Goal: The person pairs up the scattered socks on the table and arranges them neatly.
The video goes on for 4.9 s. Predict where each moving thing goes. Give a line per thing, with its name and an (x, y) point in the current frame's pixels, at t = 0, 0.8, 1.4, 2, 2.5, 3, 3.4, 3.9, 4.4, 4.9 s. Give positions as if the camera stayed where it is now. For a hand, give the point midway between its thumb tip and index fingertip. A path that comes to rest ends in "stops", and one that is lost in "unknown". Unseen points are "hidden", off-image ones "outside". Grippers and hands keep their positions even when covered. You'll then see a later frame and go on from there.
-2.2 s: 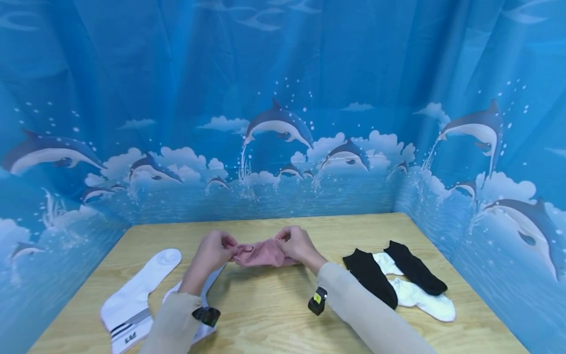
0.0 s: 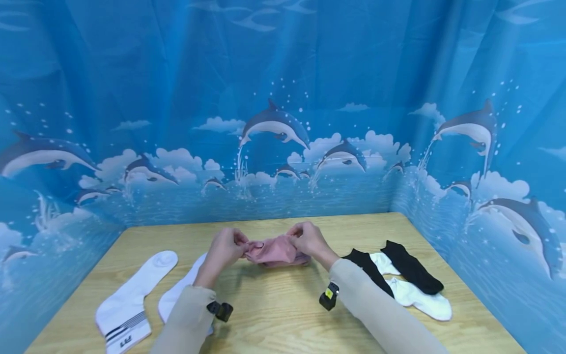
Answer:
pink ankle sock: (272, 250) (276, 248) (279, 248) (281, 249) (283, 249) (283, 250) (284, 252) stops
left hand: (247, 247) (250, 247) (252, 246) (255, 248) stops
right hand: (287, 239) (293, 239) (296, 238) (298, 238) (300, 238) (302, 239) (302, 241) (303, 245) stops

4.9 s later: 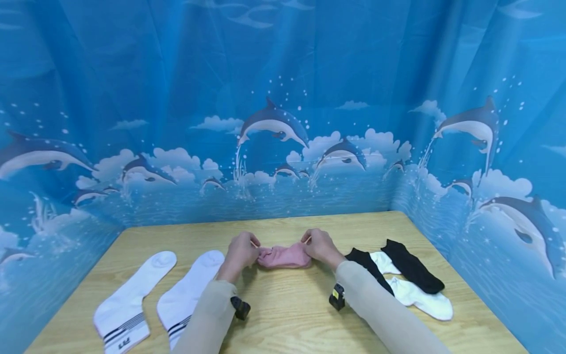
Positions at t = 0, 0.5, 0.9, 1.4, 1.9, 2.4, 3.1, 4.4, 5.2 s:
pink ankle sock: (285, 256) (286, 256) (285, 257) (284, 258) (284, 257) (285, 258) (283, 256) (280, 241) (280, 236)
pink ankle sock: hidden hidden (285, 266) (284, 268) (284, 267) (285, 267) (283, 265) (280, 248) (280, 243)
left hand: (258, 250) (270, 249) (273, 256) (271, 259) (271, 255) (272, 262) (271, 259) (268, 243) (268, 237)
right hand: (302, 246) (296, 246) (293, 256) (295, 259) (296, 255) (298, 260) (297, 258) (291, 240) (290, 236)

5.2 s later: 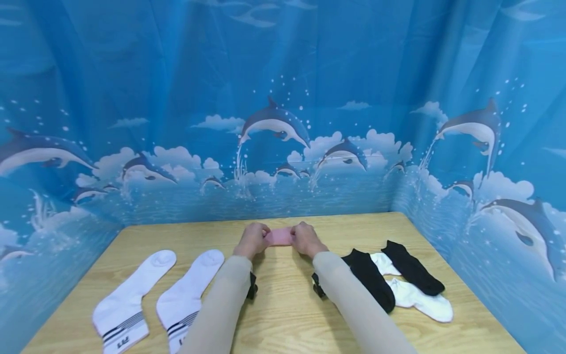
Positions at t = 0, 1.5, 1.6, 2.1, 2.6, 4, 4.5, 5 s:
left hand: (268, 237) (269, 227) (272, 226) (296, 236) (318, 247) (347, 256) (349, 256) (342, 260)
right hand: (290, 236) (290, 231) (292, 230) (316, 236) (350, 252) (395, 303) stops

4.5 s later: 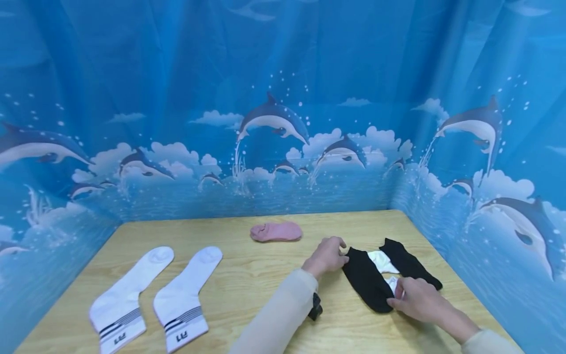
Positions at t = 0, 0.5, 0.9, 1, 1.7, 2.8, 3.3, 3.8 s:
black ankle sock: (366, 279) (367, 280) (367, 281) (366, 281) (365, 281) (352, 280) (345, 277) (328, 270)
left hand: (347, 254) (340, 258) (345, 254) (342, 254) (339, 261) (325, 262) (318, 261) (305, 258)
right hand: (392, 301) (391, 300) (391, 302) (391, 301) (392, 291) (383, 280) (372, 273) (350, 260)

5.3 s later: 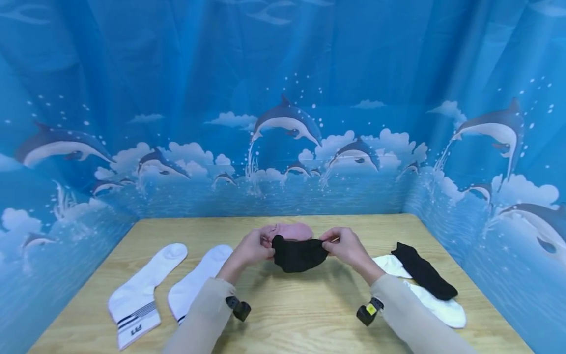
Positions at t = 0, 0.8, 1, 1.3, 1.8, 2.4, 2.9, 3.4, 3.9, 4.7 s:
black ankle sock: (299, 255) (290, 253) (289, 255) stops
left hand: (272, 248) (263, 251) (261, 254) stops
right hand: (322, 244) (314, 244) (314, 246) (312, 247) (312, 248) (312, 250) stops

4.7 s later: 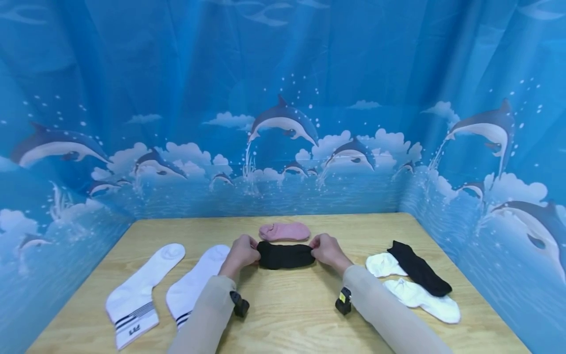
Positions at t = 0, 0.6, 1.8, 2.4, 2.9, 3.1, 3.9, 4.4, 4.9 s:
left hand: (256, 254) (255, 254) (278, 233) (312, 235) (351, 241) (361, 242) (385, 249) (389, 250) (395, 253)
right hand: (312, 253) (312, 252) (336, 244) (380, 251) (401, 256) (415, 261) (440, 281) (446, 288) (445, 289)

